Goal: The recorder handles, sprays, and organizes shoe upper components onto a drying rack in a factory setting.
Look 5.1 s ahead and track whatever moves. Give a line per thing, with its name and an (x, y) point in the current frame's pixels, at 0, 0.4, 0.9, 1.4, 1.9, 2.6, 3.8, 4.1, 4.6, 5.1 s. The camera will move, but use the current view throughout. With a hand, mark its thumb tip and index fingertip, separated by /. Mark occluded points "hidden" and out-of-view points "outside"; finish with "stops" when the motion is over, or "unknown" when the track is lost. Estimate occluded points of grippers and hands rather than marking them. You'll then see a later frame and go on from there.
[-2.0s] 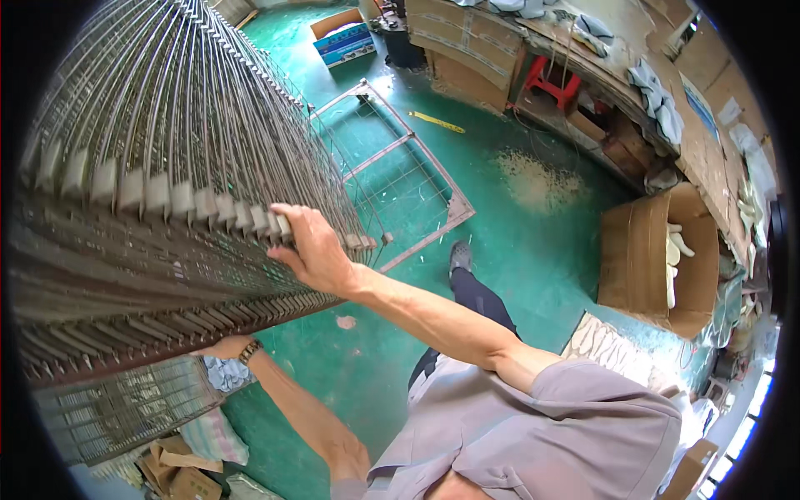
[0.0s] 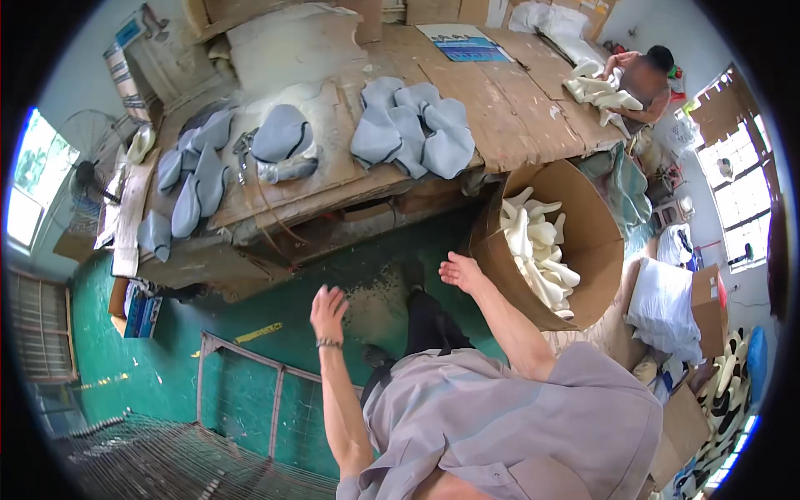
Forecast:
bunch of gray shoe uppers: (410, 142) (410, 142) (402, 122) (297, 275) (298, 431) (317, 468) (330, 461) stops
left hand: (321, 303)/(324, 295) (383, 165)/(378, 174) (379, 126)/(373, 129) (271, 328)/(276, 313) (321, 473)/(315, 457) (343, 470)/(351, 458) (352, 468)/(358, 463) (331, 415)/(337, 413) (312, 271)/(317, 265) (375, 115)/(354, 123)
right hand: (448, 255)/(444, 261) (450, 181)/(448, 192) (462, 133)/(463, 137) (373, 197)/(370, 196) (258, 381)/(262, 375) (285, 454)/(291, 441) (310, 364)/(310, 364) (321, 354)/(322, 350) (416, 185)/(416, 191) (462, 133)/(462, 143)

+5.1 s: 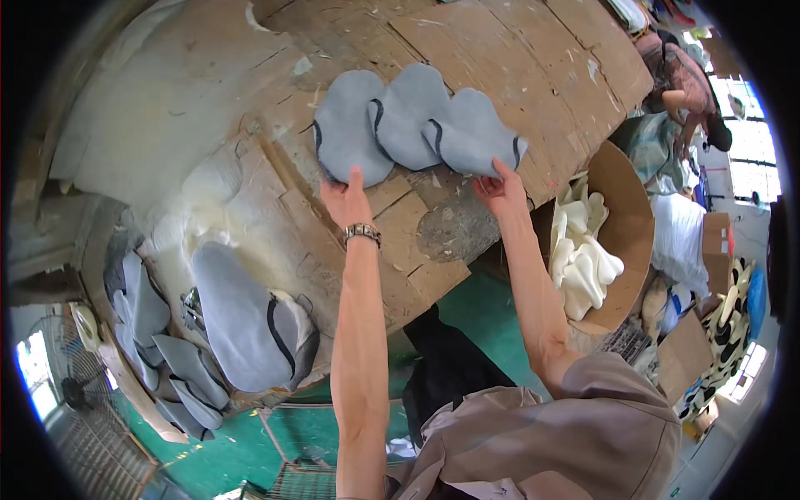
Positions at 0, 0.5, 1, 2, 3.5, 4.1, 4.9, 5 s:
bunch of gray shoe uppers: (415, 120) (419, 111) (332, 273) outside outside outside outside outside
left hand: (355, 169)/(323, 178) (368, 148)/(336, 150) (290, 365)/(239, 321) outside outside outside outside outside
right hand: (495, 155)/(492, 160) (491, 131)/(475, 131) (561, 134)/(512, 106) outside outside outside outside outside

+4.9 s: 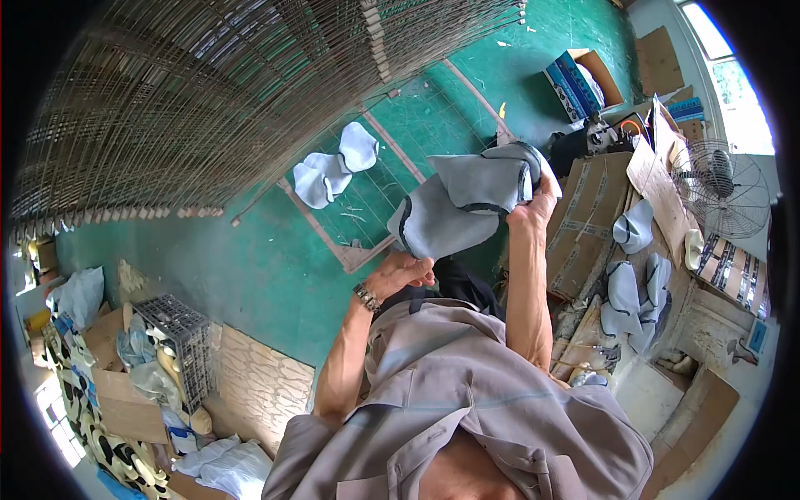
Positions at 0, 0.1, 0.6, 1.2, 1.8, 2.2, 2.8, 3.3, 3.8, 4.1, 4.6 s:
bunch of gray shoe uppers: (475, 200) (472, 203) (537, 172) (368, 203) (372, 213) stops
bunch of gray shoe uppers: (624, 278) (624, 278) (624, 278) (624, 278) (624, 278) (624, 278) (624, 278) (624, 278) (624, 278) (627, 274) (637, 247)
left hand: (430, 261)/(429, 278) (427, 264)/(427, 280) (373, 259)/(388, 247) (320, 231)/(331, 230) (338, 235)/(340, 247) (373, 236)/(376, 245) (419, 214)/(413, 213) (508, 273)/(498, 271) (621, 225)/(595, 222) (630, 237)/(617, 231) (632, 218)/(629, 223)
right hand: (542, 166)/(532, 153) (538, 167)/(529, 155) (574, 157)/(560, 143) (394, 174)/(389, 186) (400, 221)/(399, 221) (453, 278)/(451, 280) (519, 307)/(515, 302) (585, 369)/(581, 361) (603, 318)/(596, 316) (610, 313)/(608, 314) (648, 301)/(647, 303)

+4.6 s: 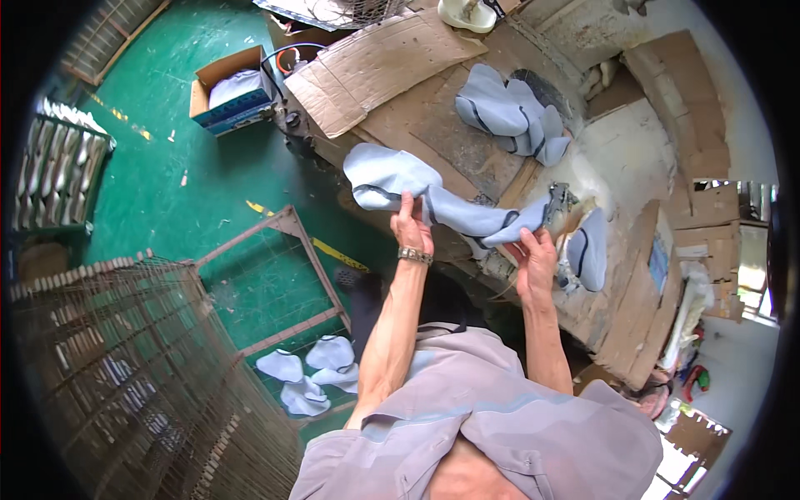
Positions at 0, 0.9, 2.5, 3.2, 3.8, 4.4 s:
bunch of gray shoe uppers: (448, 203) (235, 280) (259, 282) stops
bunch of gray shoe uppers: (510, 115) (510, 115) (510, 115) (510, 115) (529, 121) (328, 149)
left hand: (405, 192)/(410, 190) (239, 324)/(240, 315) (282, 332)/(284, 340) (337, 213)/(344, 210) (523, 114)/(505, 114) (308, 211)/(284, 207)
right hand: (525, 231)/(527, 226) (227, 247)/(229, 245) (301, 251)/(299, 246) (469, 198)/(461, 202) (561, 158)/(559, 157) (387, 117)/(386, 100)

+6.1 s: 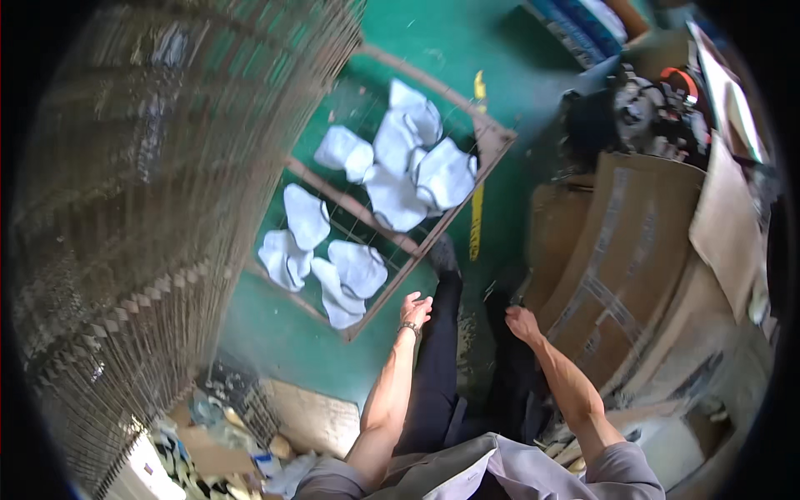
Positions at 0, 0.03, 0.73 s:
left hand: (436, 292)/(422, 287) (436, 291)/(422, 285) (361, 256)/(348, 240)
right hand: (508, 308)/(508, 306) (518, 319)/(519, 316) (594, 434)/(599, 431)

